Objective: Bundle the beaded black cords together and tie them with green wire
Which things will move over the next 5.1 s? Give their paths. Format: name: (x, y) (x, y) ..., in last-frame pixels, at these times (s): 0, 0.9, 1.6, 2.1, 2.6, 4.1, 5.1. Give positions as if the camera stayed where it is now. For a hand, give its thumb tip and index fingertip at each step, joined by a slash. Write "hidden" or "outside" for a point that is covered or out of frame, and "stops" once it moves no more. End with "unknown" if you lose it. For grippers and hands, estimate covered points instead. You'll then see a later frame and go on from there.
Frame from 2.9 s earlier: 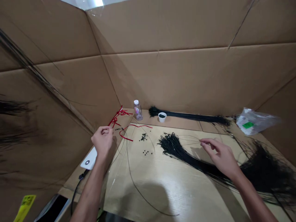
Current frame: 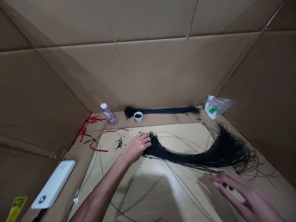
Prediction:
small bunch of beaded black cords: (178, 179) (150, 157) (151, 170) (152, 176) (158, 182) (167, 192) (156, 145)
left hand: (147, 146)/(151, 146) (147, 153)/(150, 153) (150, 172)/(151, 173) (154, 177)/(156, 179) (159, 185)/(162, 185) (154, 188)/(158, 191) (143, 134)/(142, 136)
right hand: (218, 192)/(213, 185) (152, 157)/(151, 158) (155, 171)/(156, 181) (156, 178)/(159, 190) (159, 183)/(161, 196) unknown

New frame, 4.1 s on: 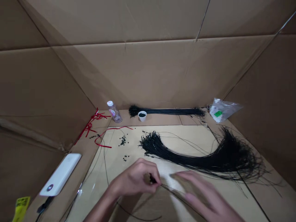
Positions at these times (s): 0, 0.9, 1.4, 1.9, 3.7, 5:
small bunch of beaded black cords: (169, 189) (160, 144) (147, 153) (150, 174) (166, 176) (151, 165)
left hand: (156, 184)/(160, 188) (147, 132)/(145, 134) (145, 158)/(145, 159) (152, 177)/(152, 179) (150, 163)/(152, 159) (146, 168)/(147, 169)

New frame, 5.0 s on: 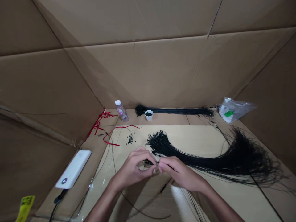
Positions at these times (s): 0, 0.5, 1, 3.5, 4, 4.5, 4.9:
small bunch of beaded black cords: (160, 163) (162, 159) (160, 160) (173, 169) (173, 169) (179, 158) (176, 161)
left hand: (155, 166)/(156, 167) (164, 184)/(162, 175) (159, 182)/(163, 182) (129, 173)/(129, 173) (130, 172)/(130, 171) (159, 179)/(159, 181) (165, 175)/(166, 177)

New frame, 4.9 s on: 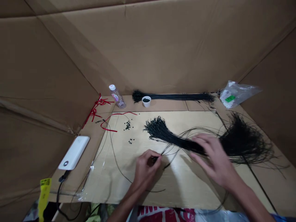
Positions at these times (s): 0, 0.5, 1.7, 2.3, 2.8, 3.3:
small bunch of beaded black cords: (171, 145) (172, 149) (149, 160) (174, 141) (177, 143) (168, 164)
single beaded black cord: (173, 160) (179, 159) (162, 157) hidden hidden hidden
left hand: (160, 157)/(161, 159) (163, 157)/(165, 159) (150, 161)/(151, 167) (194, 216)/(195, 219) unknown
right hand: (194, 153)/(193, 138) (183, 161)/(179, 163) (163, 156)/(163, 159) (178, 139)/(177, 146) (180, 144)/(180, 151) (171, 164)/(176, 178)

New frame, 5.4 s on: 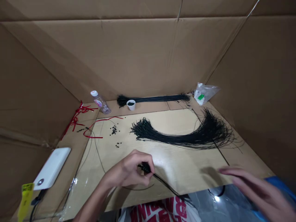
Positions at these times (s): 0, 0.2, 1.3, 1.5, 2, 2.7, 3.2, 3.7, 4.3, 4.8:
small bunch of beaded black cords: (162, 181) (158, 174) (150, 162) (150, 162) (149, 162) (149, 161) (145, 168) (145, 181) (154, 174) (161, 169)
left hand: (147, 177)/(152, 177) (153, 176)/(157, 175) (147, 155)/(145, 159) (147, 154)/(143, 163) (147, 157)/(143, 155) (149, 158)/(146, 156) (150, 174)/(148, 147) (142, 182)/(144, 184) (130, 178)/(132, 177) (109, 169)/(107, 171)
right hand: (216, 173)/(205, 169) (161, 172)/(157, 179) (151, 162)/(150, 172) (152, 162)/(152, 174) (151, 162)/(153, 175) (151, 164)/(151, 177) (146, 168)/(149, 184) (144, 183)/(151, 196) (171, 180)/(176, 187) (214, 175)/(212, 170)

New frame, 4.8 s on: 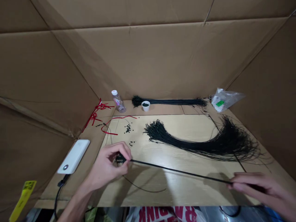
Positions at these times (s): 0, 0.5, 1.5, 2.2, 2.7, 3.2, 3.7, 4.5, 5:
small bunch of beaded black cords: (178, 171) (179, 198) (184, 155) (167, 158) (167, 176) (175, 172) (171, 192) (181, 158) (187, 150)
left hand: (129, 162)/(128, 164) (156, 194)/(163, 194) (157, 142)/(156, 144) (155, 158)/(158, 158) (157, 179)/(161, 183) (115, 167)/(117, 175) (154, 193)/(162, 194) (159, 134)/(161, 135) (159, 135)/(158, 137)
right hand: (237, 188)/(234, 182) (223, 192)/(214, 174) (186, 154)/(188, 168) (159, 153)/(165, 165) (173, 175)/(177, 188) unknown

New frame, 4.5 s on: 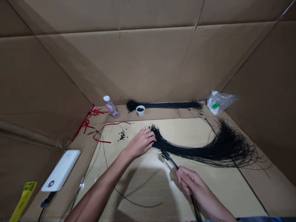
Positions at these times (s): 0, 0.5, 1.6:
small bunch of beaded black cords: (178, 169) (184, 160) (157, 187)
left hand: (155, 143)/(156, 143) (155, 143)/(153, 145) (140, 192)/(145, 196)
right hand: (178, 168)/(180, 184) (183, 158)/(183, 171) (165, 189)/(169, 202)

